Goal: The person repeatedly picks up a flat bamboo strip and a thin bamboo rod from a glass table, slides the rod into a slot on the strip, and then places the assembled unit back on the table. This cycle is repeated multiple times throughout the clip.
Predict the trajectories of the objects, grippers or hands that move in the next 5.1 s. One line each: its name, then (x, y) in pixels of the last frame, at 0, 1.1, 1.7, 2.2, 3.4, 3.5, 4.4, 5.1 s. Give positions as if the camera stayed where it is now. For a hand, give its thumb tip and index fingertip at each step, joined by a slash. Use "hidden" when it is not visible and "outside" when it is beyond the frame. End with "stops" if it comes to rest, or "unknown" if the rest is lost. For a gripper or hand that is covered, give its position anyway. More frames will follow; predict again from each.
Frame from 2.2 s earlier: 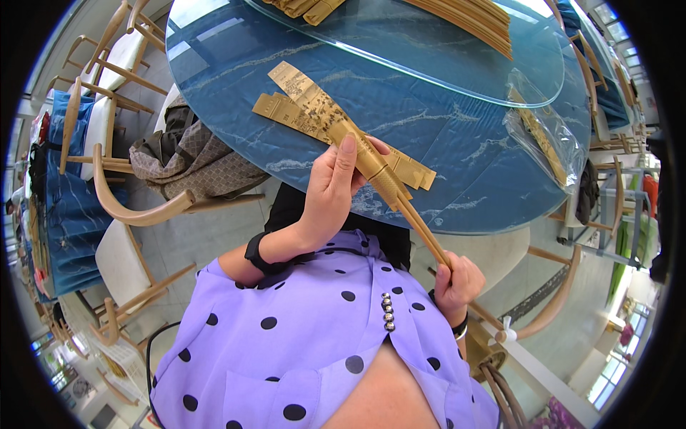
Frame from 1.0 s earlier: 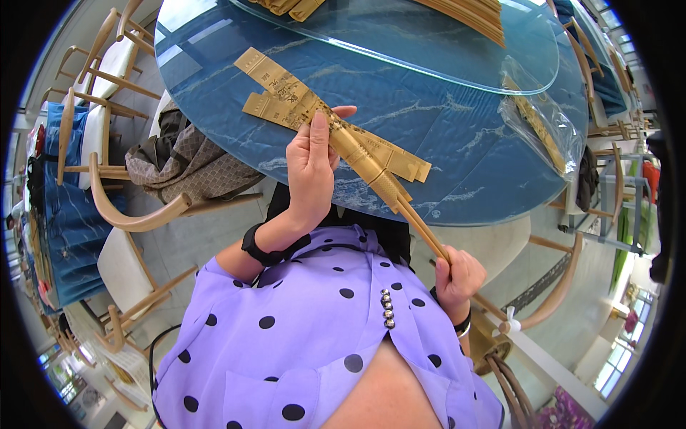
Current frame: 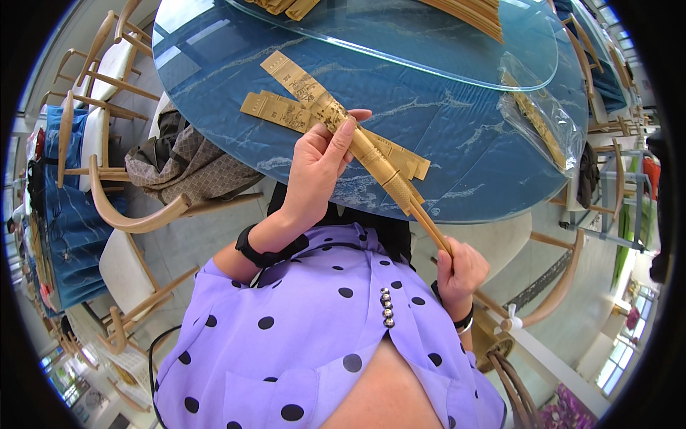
gold printed paper chopstick sleeve: (347, 127) (355, 133) (370, 149) (370, 155) (365, 157) (367, 154) (348, 147) (352, 143)
left hand: (352, 124)/(369, 119) (366, 140)/(381, 130) (374, 152)/(388, 137) (363, 141)/(378, 137) (341, 124)/(367, 122) (326, 113)/(359, 111) (309, 87)/(336, 95) (317, 93)/(347, 99)
right hand: (438, 246)/(446, 236) (434, 244)/(444, 233) (433, 246)/(443, 237) (430, 244)/(440, 233) (449, 233)/(441, 241) (450, 232)/(442, 240) (398, 251)/(417, 237) (401, 242)/(420, 234)

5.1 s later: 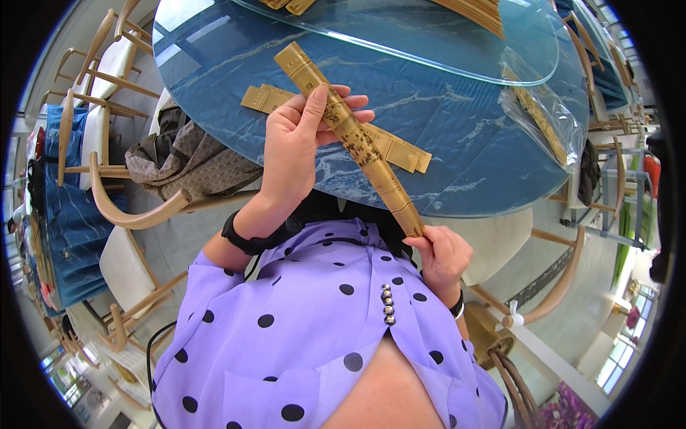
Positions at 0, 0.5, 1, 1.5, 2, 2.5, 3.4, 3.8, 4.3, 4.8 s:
gold printed paper chopstick sleeve: (353, 135) (348, 139) (334, 143) (345, 111) (351, 83) (359, 47) outside outside hidden hidden
pair of bamboo chopsticks: hidden hidden hidden hidden hidden hidden outside (432, 1) (438, 13) (469, 105)
left hand: (318, 85)/(348, 91) (322, 79)/(345, 87) (316, 76)/(336, 72) (326, 50)/(349, 48) (333, 35)/(353, 41) (349, 10)/(370, 20) outside outside (330, 74)/(336, 37) (378, 161)/(392, 128)
right hand: (402, 237)/(422, 229) (381, 240)/(400, 231) (370, 240)/(372, 225) (389, 211)/(393, 198) (411, 180)/(399, 166) (403, 157)/(397, 142) (466, 24)/(470, 18) (446, 15)/(452, 9) (448, 22)/(454, 16) (473, 118)/(483, 121)

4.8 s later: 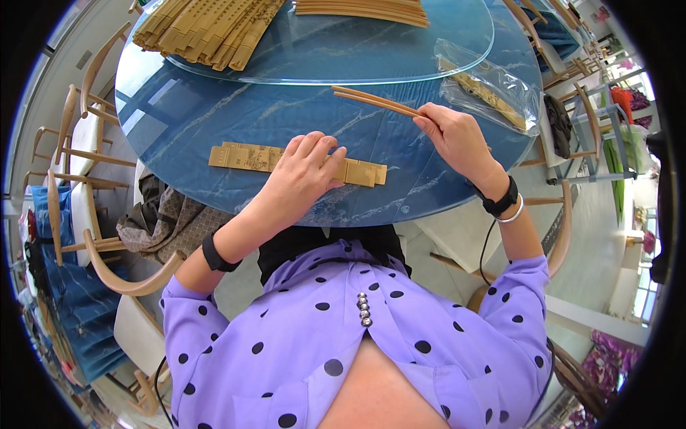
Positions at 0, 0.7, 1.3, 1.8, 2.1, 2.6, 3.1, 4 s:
gold printed paper chopstick sleeve: (298, 161) (299, 158) (294, 163) (292, 161) (293, 158) (273, 149) (262, 146) (261, 155)
pair of bamboo chopsticks: (407, 110) (380, 132) (366, 132) (367, 134) (366, 136) (387, 131) (414, 141) (418, 144)
left hand: (339, 186)/(343, 153) (349, 170)/(346, 139) (362, 192)/(353, 156) (361, 192)/(359, 156) (360, 184)/(359, 155) (340, 167)/(334, 141) (329, 157)/(319, 129) (313, 136)/(312, 132)
right hand: (416, 120)/(427, 119) (370, 153)/(365, 156) (373, 168)/(359, 168) (364, 174)/(360, 173) (368, 171)/(367, 172) (394, 146)/(397, 146) (425, 153)/(433, 132) (415, 155)/(435, 141)

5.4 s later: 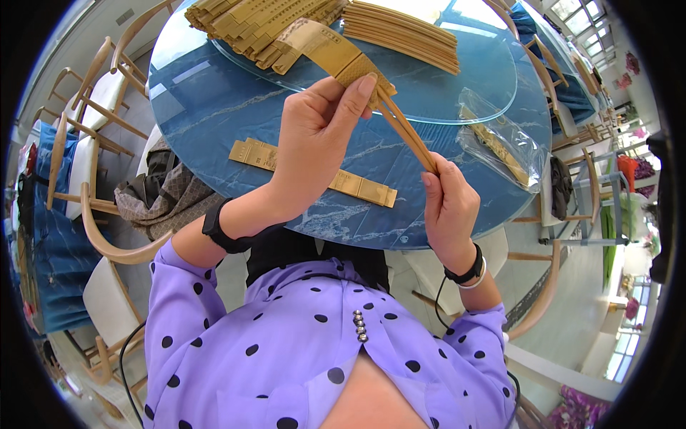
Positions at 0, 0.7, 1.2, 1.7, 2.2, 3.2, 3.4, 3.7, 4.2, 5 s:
gold printed paper chopstick sleeve: (334, 51) (335, 41) (329, 55) (324, 70) (317, 77) (320, 104) (324, 106) (329, 112) (334, 121) (339, 124)
pair of bamboo chopsticks: (411, 136) (410, 141) (401, 154) (394, 157) (399, 144) (384, 152) stops
left hand: (364, 80)/(377, 97) (361, 55)/(380, 78) (349, 77)/(366, 95) (344, 80)/(368, 97) (331, 80)/(349, 97) (327, 103)/(348, 113) (328, 103)/(346, 114) (332, 107)/(352, 120) (333, 115)/(353, 123) (272, 80)/(299, 79)
right hand: (420, 170)/(427, 153) (441, 209)/(448, 181) (427, 219)/(436, 193) (428, 220)/(434, 194) (441, 196)/(443, 172) (431, 204)/(433, 179) (433, 206)/(435, 181) (429, 205)/(431, 180) (427, 206)/(432, 182) (434, 210)/(440, 191)

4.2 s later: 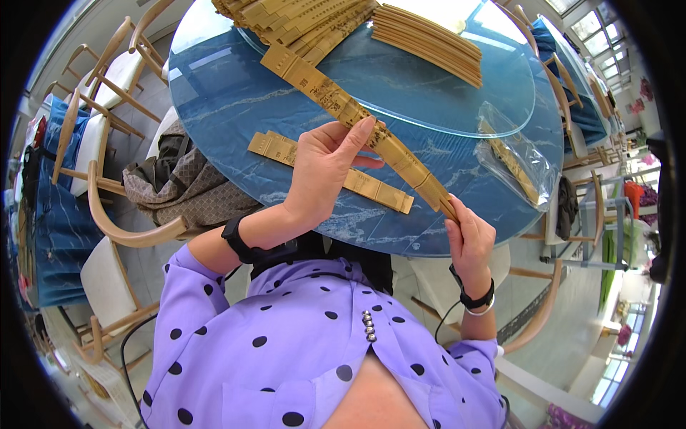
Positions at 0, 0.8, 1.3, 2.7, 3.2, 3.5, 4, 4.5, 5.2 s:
gold printed paper chopstick sleeve: (364, 123) (370, 127) (368, 129) (344, 128) (344, 127) (349, 131) (357, 132) (357, 140) (365, 147)
pair of bamboo chopsticks: (404, 162) (408, 164) (406, 167) (408, 183) (413, 186) (410, 185) (412, 176) (409, 179) hidden
left hand: (365, 118)/(382, 128) (308, 75)/(333, 77) (336, 92)/(367, 100) (339, 112)/(364, 125) (342, 115)/(369, 131) (353, 126)/(380, 143) (352, 122)/(379, 139) (354, 121)/(387, 149) (360, 132)/(388, 155)
right hand: (443, 217)/(451, 193) (449, 221)/(457, 203) (447, 225)/(452, 206) (432, 236)/(454, 216) (445, 250)/(457, 230) (445, 244)/(456, 229) (451, 231)/(458, 222) (447, 233)/(456, 226) (432, 230)/(450, 223)

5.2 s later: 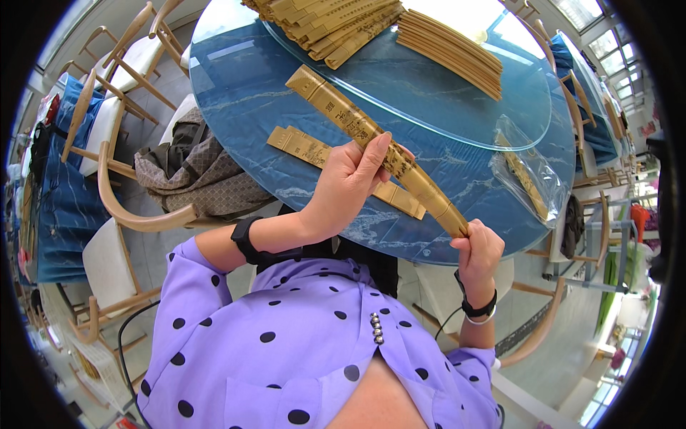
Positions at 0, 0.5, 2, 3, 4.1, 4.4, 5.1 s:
gold printed paper chopstick sleeve: (386, 150) (385, 150) (398, 143) (409, 115) outside hidden hidden
pair of bamboo chopsticks: hidden hidden hidden (454, 61) (443, 65) (441, 72) (445, 74)
left hand: (384, 135)/(409, 160) (371, 123)/(393, 150) (391, 112)/(396, 141) (412, 125)/(407, 141) (328, 2)/outside (343, 168)/(349, 131) (378, 197)/(390, 174)
right hand: (444, 238)/(462, 232) (431, 236)/(452, 230) (419, 242)/(427, 231) (407, 216)/(412, 197) (456, 79)/(463, 77) stops

